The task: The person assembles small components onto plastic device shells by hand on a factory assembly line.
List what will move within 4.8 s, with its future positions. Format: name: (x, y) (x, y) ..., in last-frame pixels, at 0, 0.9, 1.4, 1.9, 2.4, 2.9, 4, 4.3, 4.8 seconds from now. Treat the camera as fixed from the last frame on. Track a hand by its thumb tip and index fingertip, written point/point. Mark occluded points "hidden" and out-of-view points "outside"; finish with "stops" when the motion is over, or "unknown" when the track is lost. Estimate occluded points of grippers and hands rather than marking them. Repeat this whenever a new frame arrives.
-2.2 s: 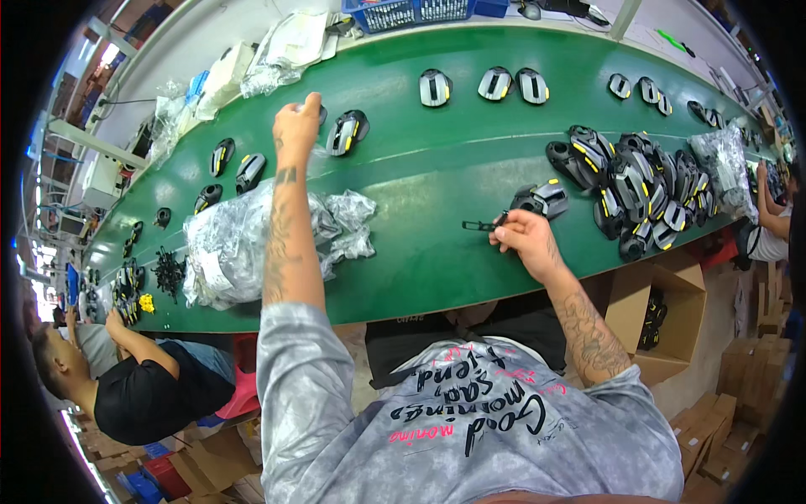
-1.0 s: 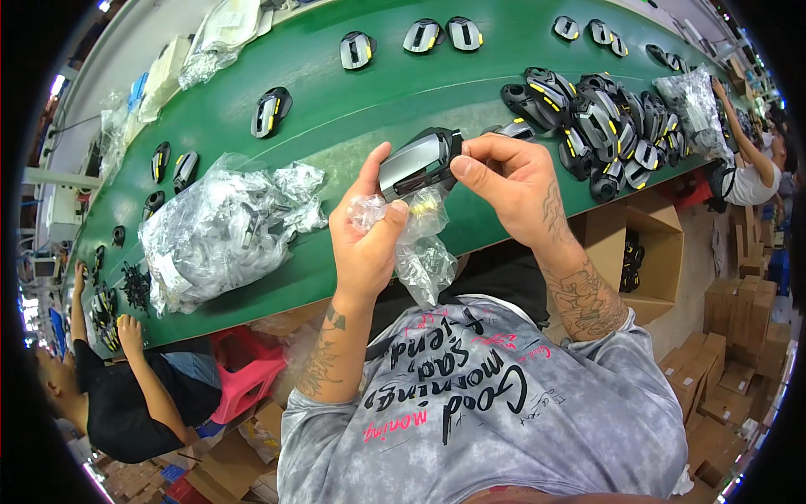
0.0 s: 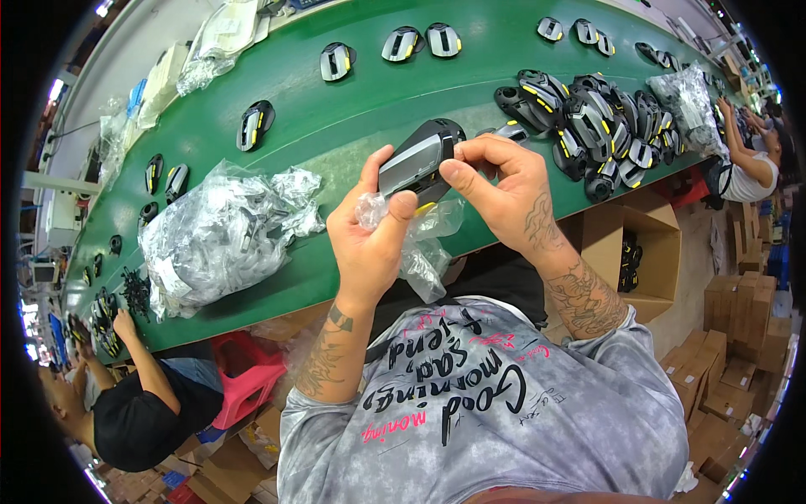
black and grey mouse shell: (421, 159) (436, 145) (449, 141) (452, 153) (278, 126) (259, 116) stops
bunch of small clear plastic bags: (418, 242) (425, 241) (424, 233) (431, 238) (281, 174) (324, 257) (406, 215) (409, 219) (425, 209)
left hand: (414, 193)/(388, 148) (418, 187)/(390, 148) (410, 175)/(395, 143) (417, 182)/(397, 146) (268, 135)/(262, 146) (346, 246)/(326, 257) (410, 197)/(403, 209) (408, 198)/(393, 211) (416, 198)/(402, 217)
right hand: (442, 179)/(451, 163) (432, 180)/(466, 136) (428, 174)/(445, 117) (456, 141)/(442, 133) (435, 169)/(438, 156) (373, 186)/(374, 171) (442, 175)/(443, 171) (455, 194)/(439, 198) (434, 195)/(417, 171)

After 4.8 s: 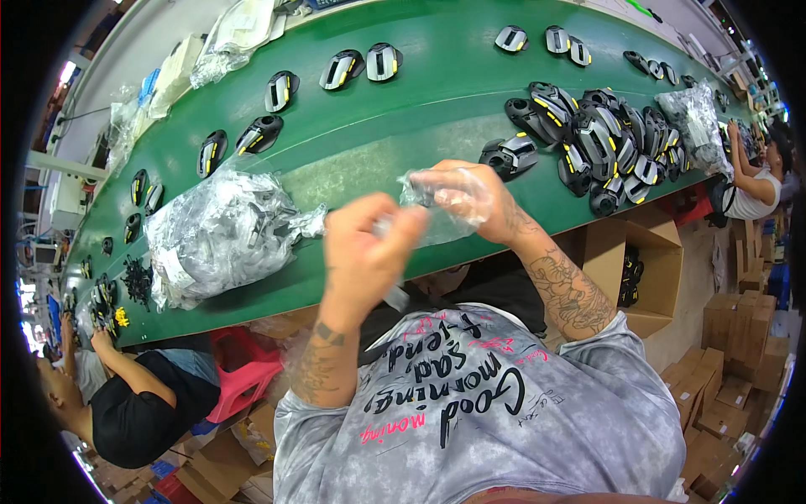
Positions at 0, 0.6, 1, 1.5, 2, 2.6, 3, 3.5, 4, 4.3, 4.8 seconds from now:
black and grey mouse shell: (340, 69) (340, 69) (340, 69) (340, 69) (357, 48) (448, 162) (452, 161) (468, 159) (476, 160) (417, 194) (336, 119)
small black plastic clip: (426, 193) (432, 175) (472, 175) (483, 206) (488, 185) (436, 187) (441, 182) hidden hidden hidden hidden
bunch of small clear plastic bags: (422, 220) (421, 202) (431, 193) (316, 130) (339, 126) (424, 241) (433, 242) (442, 245) (432, 243) (426, 255) (324, 231)
left hand: (413, 211)/(398, 229) (399, 179)/(406, 205) (388, 171)/(402, 186) (309, 91)/(291, 86) (338, 103)/(307, 86) (419, 204)/(397, 152) (429, 201)/(405, 150) (434, 189)/(422, 157) (419, 180)/(429, 161) (412, 209)/(403, 185) (312, 218)/(301, 205)
right hand: (431, 207)/(416, 182) (435, 191)/(430, 179) (472, 168)/(464, 161) (482, 183)/(477, 185) (488, 200)/(485, 196) (463, 174)/(464, 177) (468, 171)/(474, 175) (439, 194)/(463, 140) (472, 180)/(471, 124) (444, 169)/(437, 166) (342, 103)/(363, 109)

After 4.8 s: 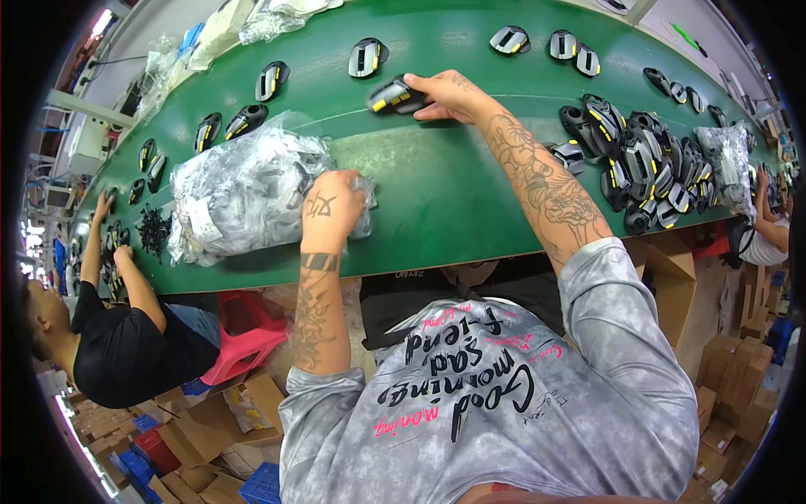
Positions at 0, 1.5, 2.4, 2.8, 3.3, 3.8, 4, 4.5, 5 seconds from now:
black and grey mouse shell: (398, 96) (366, 75) stops
black and grey mouse shell: (366, 58) (366, 58) (366, 58) (366, 58) (366, 58) (366, 58) (366, 58) (287, 61) (385, 80)
small black plastic clip: hidden (458, 175) (469, 200) (484, 154) (490, 166) (489, 177) (493, 183) (484, 177) (484, 103)
bunch of small clear plastic bags: (361, 208) (418, 214) (443, 199) (448, 186) (453, 206) (412, 137) (376, 84) (270, 110) (372, 161)
left hand: (351, 193)/(341, 179) (411, 182)/(410, 148) (443, 168)/(440, 151) (457, 143)/(461, 136) (459, 150)/(460, 155) (417, 81)/(415, 87) (385, 45)/(367, 49) (292, 72)/(268, 75) (390, 112)/(394, 81)
right hand: (395, 84)/(412, 93) (480, 172)/(490, 160) (496, 198)/(491, 174) (507, 152)/(516, 144) (489, 165)/(492, 151) (495, 186)/(486, 169) (497, 196)/(491, 180) (491, 184)/(494, 166) (491, 110)/(487, 107)

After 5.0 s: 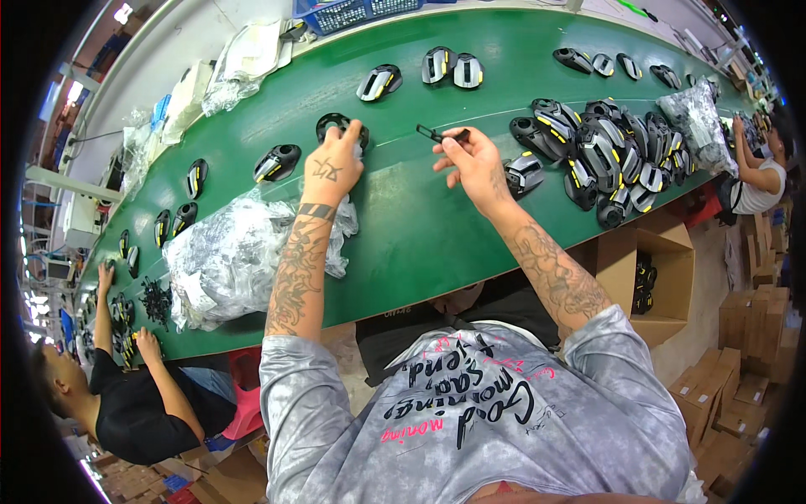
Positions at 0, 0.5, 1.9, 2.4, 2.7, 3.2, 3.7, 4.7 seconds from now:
black and grey mouse shell: (343, 131) (357, 128) (469, 199) (470, 198) (403, 220) (277, 161) stops
small black plastic clip: (440, 135) (460, 164) (459, 199) hidden hidden hidden hidden hidden
bunch of small clear plastic bags: (346, 208) (350, 174) (437, 258) (426, 263) (394, 278) (347, 293) (395, 255) (430, 258)
left hand: (356, 158)/(355, 127) (343, 126)/(346, 138) (436, 212)/(426, 190) (423, 222)/(417, 210) (387, 238)/(376, 224) (348, 270)/(341, 266) (396, 217)/(389, 223) (428, 235)/(428, 217)
right hand: (447, 141)/(444, 138) (472, 170)/(465, 167) (440, 208)/(459, 151) (466, 167)/(462, 160) (436, 179)/(430, 190) (333, 161)/(360, 148) (398, 200)/(408, 214) (446, 189)/(443, 184)

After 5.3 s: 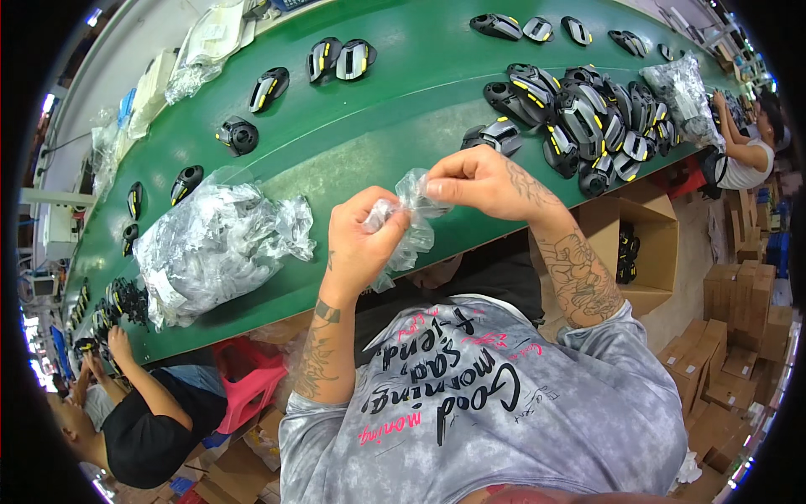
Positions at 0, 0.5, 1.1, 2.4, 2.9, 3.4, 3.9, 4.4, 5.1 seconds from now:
black and grey mouse shell: (322, 59) (322, 59) (322, 59) (413, 172) (409, 166) (423, 173) (419, 185) (359, 199) (186, 181)
small black plastic clip: (421, 197) (427, 192) (444, 176) (418, 181) (418, 181) hidden hidden hidden hidden
bunch of small clear plastic bags: (403, 227) (412, 217) (295, 132) (400, 219) (403, 224) (411, 237) (404, 249) (373, 239) (306, 259)
left hand: (400, 213)/(397, 209) (406, 207)/(399, 207) (297, 74)/(284, 89) (399, 192)/(391, 159) (397, 189)/(384, 161) (399, 194)/(391, 164) (401, 210)/(390, 163) (358, 199)/(356, 178) (289, 219)/(287, 225)
right hand: (431, 191)/(426, 195) (423, 192)/(421, 193) (458, 180)/(448, 168) (431, 169)/(433, 169) (422, 186)/(440, 165) (418, 193)/(439, 139) (447, 160)/(432, 142) (398, 205)/(390, 161) (319, 191)/(319, 175)

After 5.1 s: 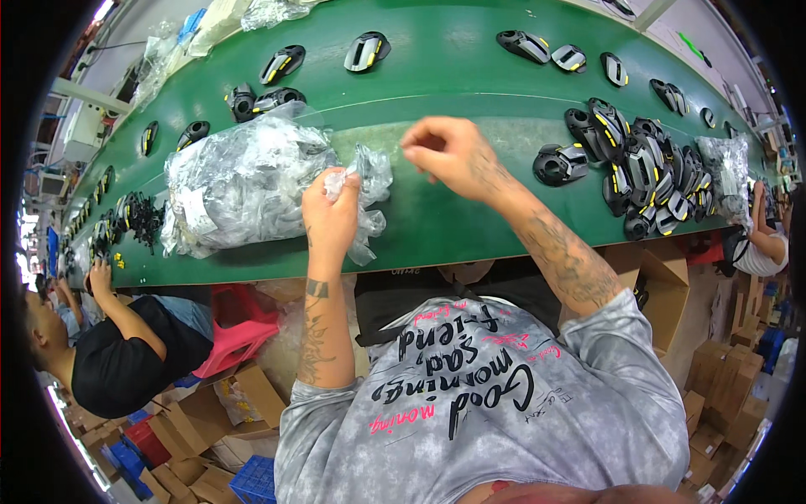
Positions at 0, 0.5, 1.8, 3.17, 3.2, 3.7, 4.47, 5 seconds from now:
black and grey mouse shell: (366, 52) (366, 52) (366, 52) (366, 52) (366, 52) (312, 60) (484, 150) (488, 147)
small black plastic clip: hidden (459, 169) (471, 182) (465, 189) (465, 189) (517, 192) (504, 168) (513, 165)
bunch of small clear plastic bags: (360, 220) (422, 224) (459, 190) (416, 142) (395, 130) (315, 100) (474, 226) (480, 220)
left hand: (355, 175)/(350, 181) (434, 172)/(417, 188) (450, 176)/(449, 174) (422, 107)/(412, 105) (409, 86)/(389, 88) (329, 63)/(305, 68) (487, 186)/(477, 145) (495, 171)/(479, 140)
right hand: (402, 156)/(402, 141) (490, 152)/(491, 147) (490, 177)/(484, 189) (482, 179)/(482, 157) (476, 189)/(481, 160) (520, 185)/(520, 177) (528, 165)/(527, 158) (526, 168)/(537, 161)

